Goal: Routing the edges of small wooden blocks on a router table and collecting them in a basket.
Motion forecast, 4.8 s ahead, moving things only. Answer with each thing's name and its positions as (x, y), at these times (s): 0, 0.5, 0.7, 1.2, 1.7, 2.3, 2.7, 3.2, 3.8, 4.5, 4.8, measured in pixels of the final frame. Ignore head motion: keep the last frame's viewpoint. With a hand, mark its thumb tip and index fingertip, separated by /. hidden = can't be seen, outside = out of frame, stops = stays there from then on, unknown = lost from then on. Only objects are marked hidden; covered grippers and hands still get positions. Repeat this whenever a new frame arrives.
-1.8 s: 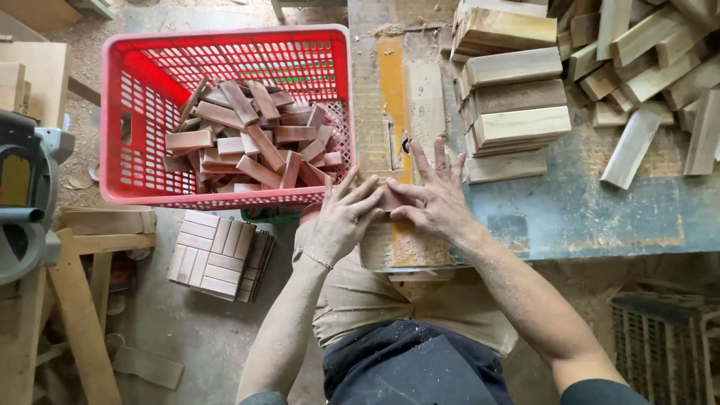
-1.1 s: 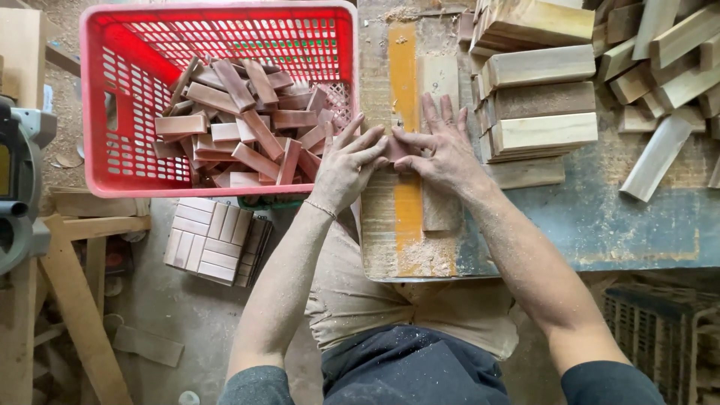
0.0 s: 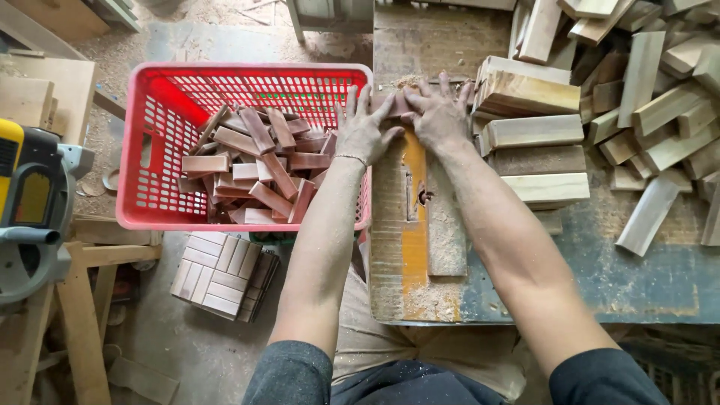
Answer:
pinkish wooden block with a knot: (398, 105) (388, 181) (387, 178) (389, 120) (311, 147) (221, 162) stops
pale greyish wooden block: (547, 223) (547, 223) (547, 223) (547, 223) (547, 223) (547, 223) (582, 268) (466, 270) (411, 266) (401, 207) (398, 198)
left hand: (402, 129)/(393, 94) (379, 157)/(372, 149) (409, 197)/(369, 162) (330, 138)/(336, 114) (274, 186)/(262, 172) (487, 242)/(473, 201) (513, 270)/(492, 221) (454, 256)/(424, 199) (397, 270)/(390, 214) (397, 213)/(397, 187) (396, 205)/(396, 181)
right hand: (402, 115)/(404, 89) (409, 144)/(405, 135) (425, 143)/(422, 131) (435, 129)/(432, 101) (416, 187)/(419, 153) (586, 208)/(604, 185) (544, 256)/(574, 226) (434, 271)/(434, 249) (398, 263)/(408, 219) (401, 213)/(405, 183) (403, 209)/(405, 176)

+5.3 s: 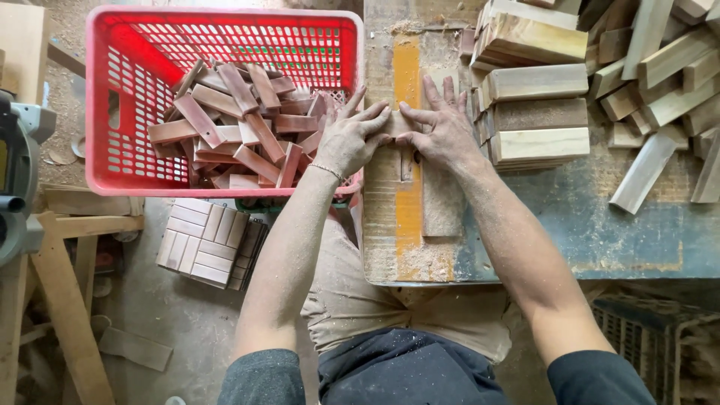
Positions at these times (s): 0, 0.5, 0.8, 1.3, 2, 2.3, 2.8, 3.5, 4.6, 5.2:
pale greyish wooden block: (396, 124) (398, 70) (385, 86) (384, 204) (394, 159) (397, 144) (400, 114) (350, 76) (238, 127) (238, 127)
cream wooden block: (541, 144) (541, 144) (541, 144) (541, 144) (541, 144) (541, 144) (541, 144) (541, 144) (539, 167) (386, 213)
left hand: (392, 138)/(391, 110) (391, 86)/(390, 57) (401, 104)/(390, 83) (365, 199)/(352, 194) (394, 174)/(398, 152) (396, 160)/(398, 137) (396, 129)/(399, 106) (327, 60)/(357, 81) (498, 201)/(490, 150) (350, 205)/(340, 203)
right hand: (396, 140)/(401, 106) (407, 86)/(416, 53) (420, 126)/(444, 71) (397, 229)/(401, 197) (397, 175)/(402, 147) (399, 161)/(403, 129) (405, 129)/(402, 97) (457, 119)/(467, 83) (558, 196)/(613, 170) (414, 216)/(421, 196)

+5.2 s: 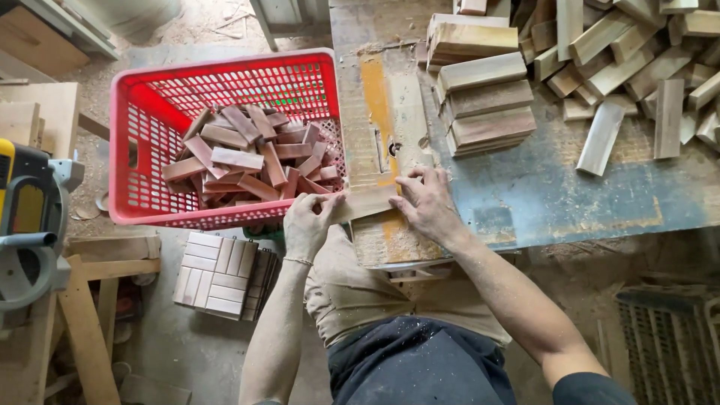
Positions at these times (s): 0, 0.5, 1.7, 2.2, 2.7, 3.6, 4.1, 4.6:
cream wooden block: (369, 202) (378, 195) (374, 138) (371, 99) (374, 86) (367, 207) (379, 175) (378, 149)
left hand: (336, 199)/(328, 200) (377, 207)/(375, 184) (367, 146)/(370, 124) (368, 110)/(367, 87) (358, 94)/(360, 72) (371, 205)/(310, 197) (376, 184)/(371, 166) (374, 158)/(369, 139)
right hand: (393, 200)/(397, 181) (378, 208)/(380, 178) (377, 144)/(372, 121) (365, 106)/(367, 79) (376, 96)/(377, 63) (380, 221)/(383, 192) (378, 185)/(377, 159) (377, 159)/(374, 131)

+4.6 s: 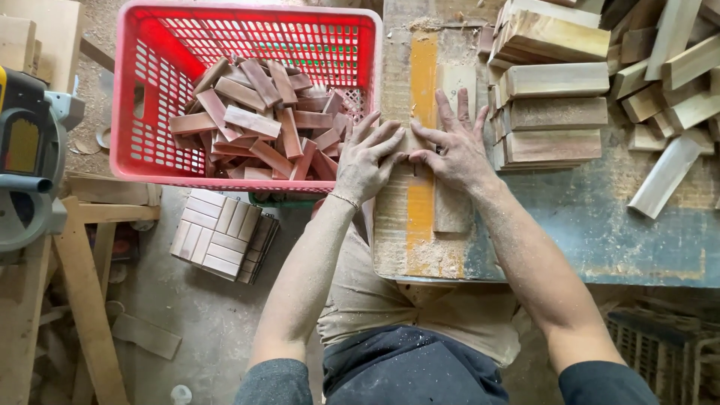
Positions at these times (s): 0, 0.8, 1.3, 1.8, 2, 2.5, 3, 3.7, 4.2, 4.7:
cream wooden block: (408, 141) (409, 70) (431, 68) (311, 68) (240, 94) stops
pinkish-brown wooden block: (552, 145) (552, 145) (552, 145) (552, 145) (552, 145) (554, 144) (513, 152) (394, 203) (405, 175) (409, 148)
left hand: (404, 154)/(403, 132) (402, 82)/(402, 62) (356, 31)/(399, 46) (272, 99)/(272, 96) (285, 131)/(285, 127) (524, 185)/(495, 136) (476, 184)/(457, 142) (372, 215)/(352, 193) (402, 189)/(403, 166) (403, 161)/(405, 139)
right hand: (409, 157)/(411, 125) (411, 79)/(413, 50) (480, 75)/(485, 38) (481, 119)/(484, 85) (507, 141)/(504, 107) (576, 174)/(609, 139) (540, 178)/(575, 152) (404, 225)/(419, 179) (402, 193)/(411, 160) (406, 166)/(412, 128)

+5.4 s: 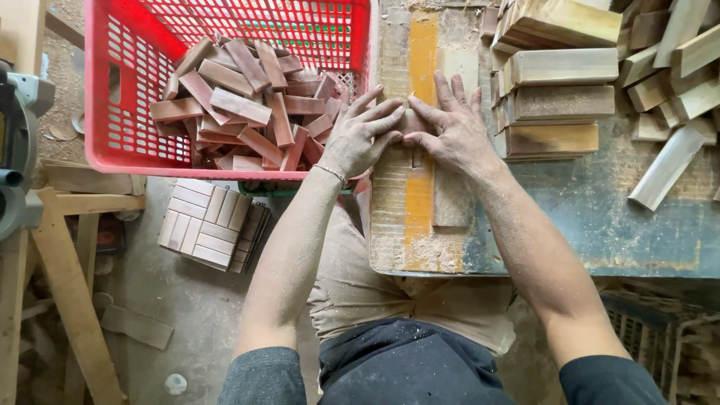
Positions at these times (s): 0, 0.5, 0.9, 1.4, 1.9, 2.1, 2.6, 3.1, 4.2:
pinkish-brown wooden block: (405, 119) (408, 63) (415, 54) (383, 189) (403, 187) (405, 161) (409, 128) (409, 108) (413, 101)
left hand: (398, 132)/(404, 109) (403, 74)/(406, 51) (394, 56)/(402, 32) (388, 180)/(357, 167) (400, 207)/(399, 186) (401, 178)/(399, 156) (404, 145)/(401, 122) (401, 118)/(402, 96) (368, 73)/(404, 93)
right hand: (406, 139)/(408, 97) (406, 79)/(414, 36) (426, 82)/(448, 20) (399, 225)/(412, 176) (410, 209)/(412, 175) (409, 179)/(409, 148) (410, 148)/(413, 113) (415, 119)/(413, 86) (476, 124)/(470, 80)

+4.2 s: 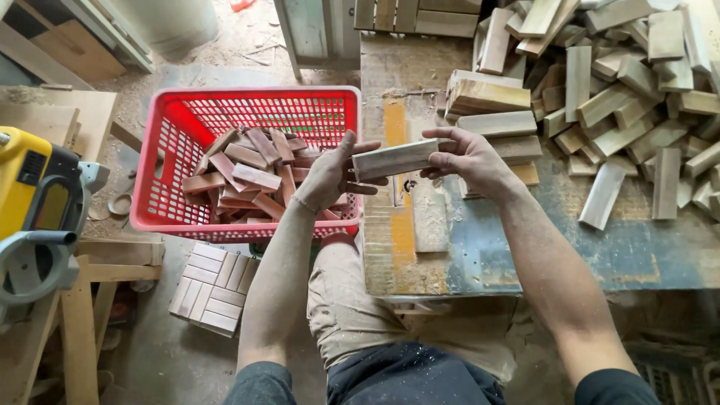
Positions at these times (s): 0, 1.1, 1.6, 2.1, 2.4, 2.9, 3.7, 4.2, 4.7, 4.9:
pinkish-brown wooden block: (395, 160) (253, 157) stops
dark brown and orange wooden block: (522, 174) (522, 174) (503, 176) (453, 168) (385, 212) (386, 222) (392, 184) (392, 165) (391, 125) (380, 158)
left hand: (352, 130)/(380, 144) (404, 207)/(401, 190) (500, 202)/(466, 163) (432, 199)/(398, 157) (363, 224)/(346, 201) (366, 215)/(354, 219) (390, 194)/(388, 174) (389, 177)/(387, 158) (388, 137)/(389, 124) (380, 152)/(359, 137)
right hand: (431, 160)/(424, 133) (519, 177)/(519, 155) (525, 191)/(547, 159) (477, 192)/(506, 157) (411, 224)/(418, 203) (389, 230)/(398, 207) (393, 196)/(396, 172) (392, 177)/(396, 154) (403, 144)/(414, 110) (397, 187)/(414, 141)

